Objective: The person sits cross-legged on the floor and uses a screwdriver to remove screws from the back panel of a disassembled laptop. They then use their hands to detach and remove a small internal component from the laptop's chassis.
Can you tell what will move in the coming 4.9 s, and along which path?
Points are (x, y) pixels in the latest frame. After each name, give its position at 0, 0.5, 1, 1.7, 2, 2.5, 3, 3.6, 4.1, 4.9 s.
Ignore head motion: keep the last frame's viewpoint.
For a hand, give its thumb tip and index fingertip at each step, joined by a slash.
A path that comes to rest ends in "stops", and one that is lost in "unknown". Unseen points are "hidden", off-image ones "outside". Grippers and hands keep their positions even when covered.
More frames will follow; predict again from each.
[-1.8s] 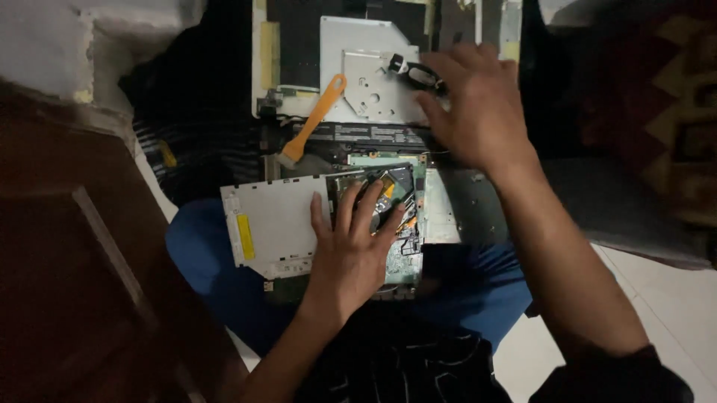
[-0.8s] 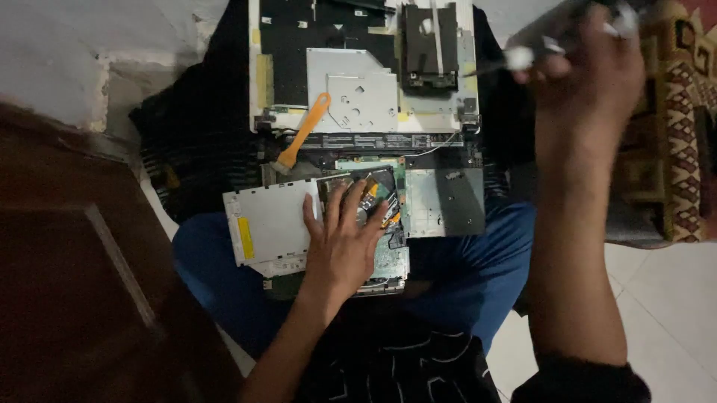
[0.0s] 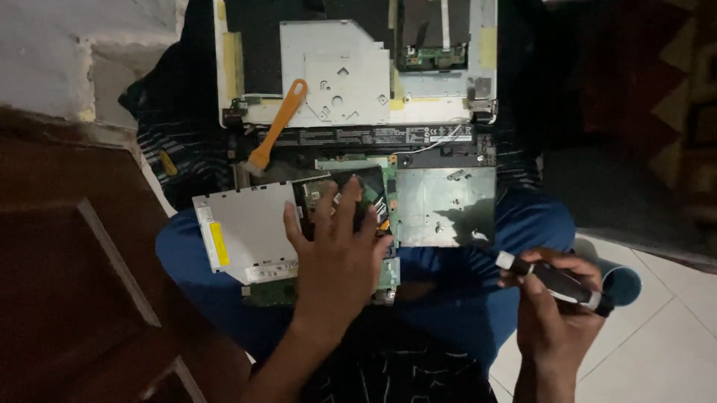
black and white screwdriver: (547, 279) (588, 273) (612, 287) (520, 335) (498, 287) (475, 252) (524, 261) (527, 345) (507, 402) outside
left hand: (389, 240)/(371, 214) (394, 238)/(372, 209) (397, 239)/(372, 207) (401, 239)/(373, 209) (400, 237)/(373, 208) (404, 237)/(374, 207) (394, 236)/(372, 208) (419, 325)/(419, 312) (376, 365)/(392, 364) (392, 346)/(404, 360)
right hand: (529, 280)/(552, 262) (573, 267)/(614, 261) (612, 293)/(655, 284) (514, 357)/(517, 339) (478, 288)/(506, 282) (458, 248)/(480, 246) (507, 254)/(537, 252) (526, 348)/(536, 329) outside/(519, 384) outside

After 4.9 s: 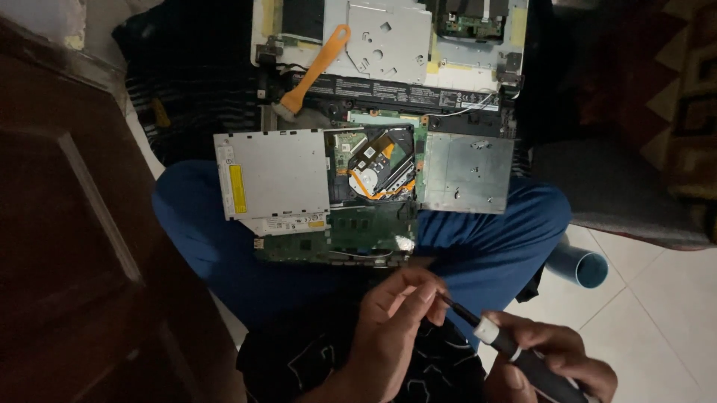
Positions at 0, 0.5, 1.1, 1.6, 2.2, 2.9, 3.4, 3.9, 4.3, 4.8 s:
black and white screwdriver: (524, 362) (512, 375) (515, 370) (516, 366) (507, 355) (494, 318) (490, 296) (492, 327) (500, 353) (506, 363)
left hand: (430, 286)/(440, 300) (438, 286)/(443, 302) (440, 287)/(448, 299) (441, 286)/(449, 302) (435, 283)/(442, 292) (404, 246)/(411, 251) (403, 231)/(390, 230) (417, 260)/(402, 250) (428, 284)/(409, 266) (433, 302)/(409, 274)
right hand: (507, 364)/(550, 363) (504, 382)/(527, 368) (524, 385)/(527, 363) (511, 370)/(528, 355) (538, 372)/(521, 352) (519, 328)/(505, 307) (513, 301)/(506, 288) (503, 340)/(507, 326) (527, 365)/(520, 356) (541, 378)/(522, 361)

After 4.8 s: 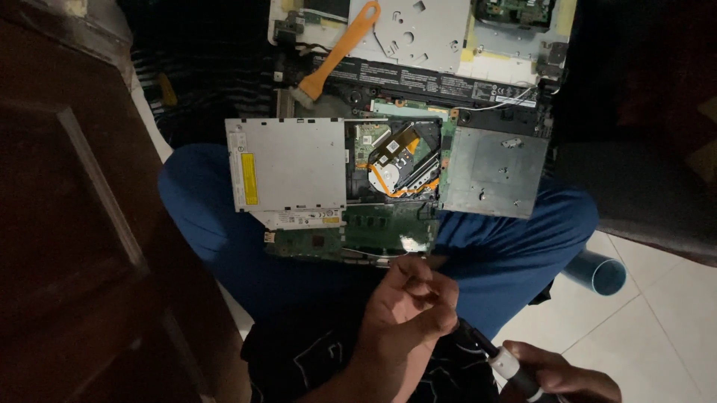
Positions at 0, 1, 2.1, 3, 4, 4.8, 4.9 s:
black and white screwdriver: (524, 382) (516, 387) (529, 365) (491, 317) (507, 317) (544, 316) (546, 315)
left hand: (452, 316)/(427, 283) (451, 309)/(427, 287) (448, 321)/(413, 296) (436, 298)/(399, 281) (452, 300)/(420, 283) (475, 274)/(453, 233) (463, 244)/(434, 196)
right hand: (563, 402)/(542, 381) outside/(543, 392) (543, 385)/(578, 368) (507, 331)/(511, 304) (516, 332)/(527, 305) (559, 330)/(562, 314) (560, 329)/(565, 316)

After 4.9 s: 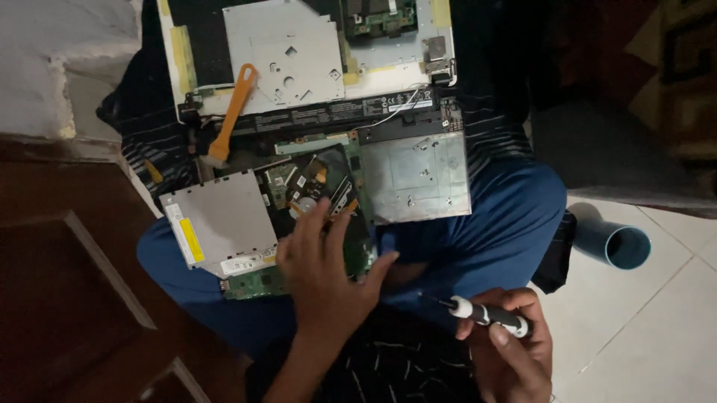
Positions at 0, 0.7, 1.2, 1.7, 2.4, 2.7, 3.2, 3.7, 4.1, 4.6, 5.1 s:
black and white screwdriver: (482, 315) (477, 320) (486, 318) (501, 308) (403, 224) (380, 199) (365, 185) (375, 179) (366, 172) (356, 180) (335, 173)
silver optical drive with yellow label: (261, 208) (261, 210) (261, 206) (261, 205) (251, 211) (249, 212) (243, 211) (245, 209) (247, 209) (250, 212) (253, 213)
left hand: (391, 255)/(346, 217) (375, 233)/(356, 185) (377, 235)/(374, 193) (384, 232)/(380, 198) (333, 204)/(331, 191) (323, 207)/(327, 196) (316, 200)/(323, 189) (315, 199)/(325, 182) (318, 200)/(324, 185) (320, 206)/(327, 183) (321, 211)/(327, 185)
right hand: (494, 327)/(503, 312) (491, 334)/(498, 314) (500, 332)/(507, 311) (506, 321)/(520, 304) (396, 237)/(436, 215) (373, 209)/(407, 189) (361, 197)/(387, 177) (371, 189)/(398, 170) (362, 184)/(385, 163) (354, 194)/(366, 175) (356, 192)/(324, 171)

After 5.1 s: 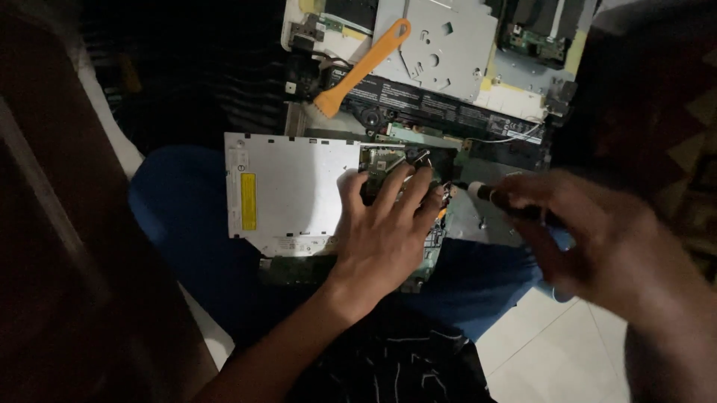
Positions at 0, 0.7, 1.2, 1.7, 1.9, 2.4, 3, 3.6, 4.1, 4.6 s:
black and white screwdriver: (510, 201) (509, 204) (510, 205) (518, 195) (518, 198) (512, 197) (515, 192) (507, 191) (518, 193) (513, 184)
right hand: (522, 226)/(506, 198) (496, 220)/(495, 178) (498, 220)/(499, 186) (505, 213)/(526, 199) (512, 222)/(509, 193) (498, 211)/(511, 193) (498, 207)/(526, 190) (490, 202)/(509, 192) (491, 197)/(521, 195) (487, 195)/(528, 183)

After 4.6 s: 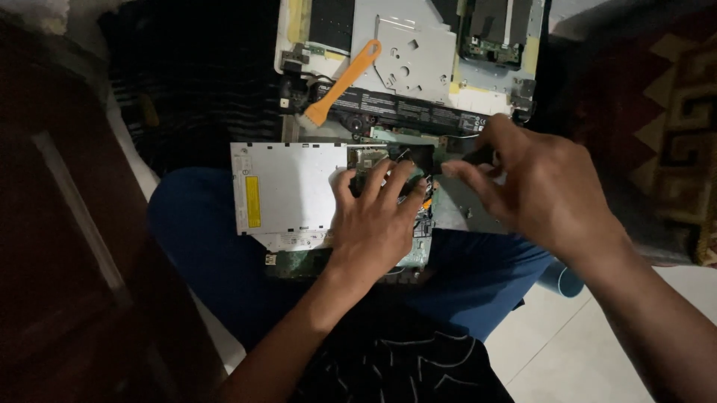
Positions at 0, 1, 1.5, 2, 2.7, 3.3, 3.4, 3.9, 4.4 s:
black and white screwdriver: (473, 160) (474, 164) (472, 166) (468, 166) (475, 168) (468, 162) (469, 163) (548, 182) (483, 306)
left hand: (403, 213)/(421, 188) (405, 212)/(422, 188) (406, 217)/(422, 185) (404, 214)/(420, 183) (403, 220)/(420, 183) (401, 216)/(420, 183) (401, 215)/(420, 183) (411, 204)/(418, 184) (406, 259)/(398, 231)
right hand: (453, 173)/(485, 157) (457, 177)/(473, 156) (450, 175)/(472, 155) (453, 183)/(457, 153) (448, 171)/(484, 155) (452, 175)/(470, 149) (455, 175)/(470, 152) (539, 182)/(567, 171) (478, 317)/(493, 302)

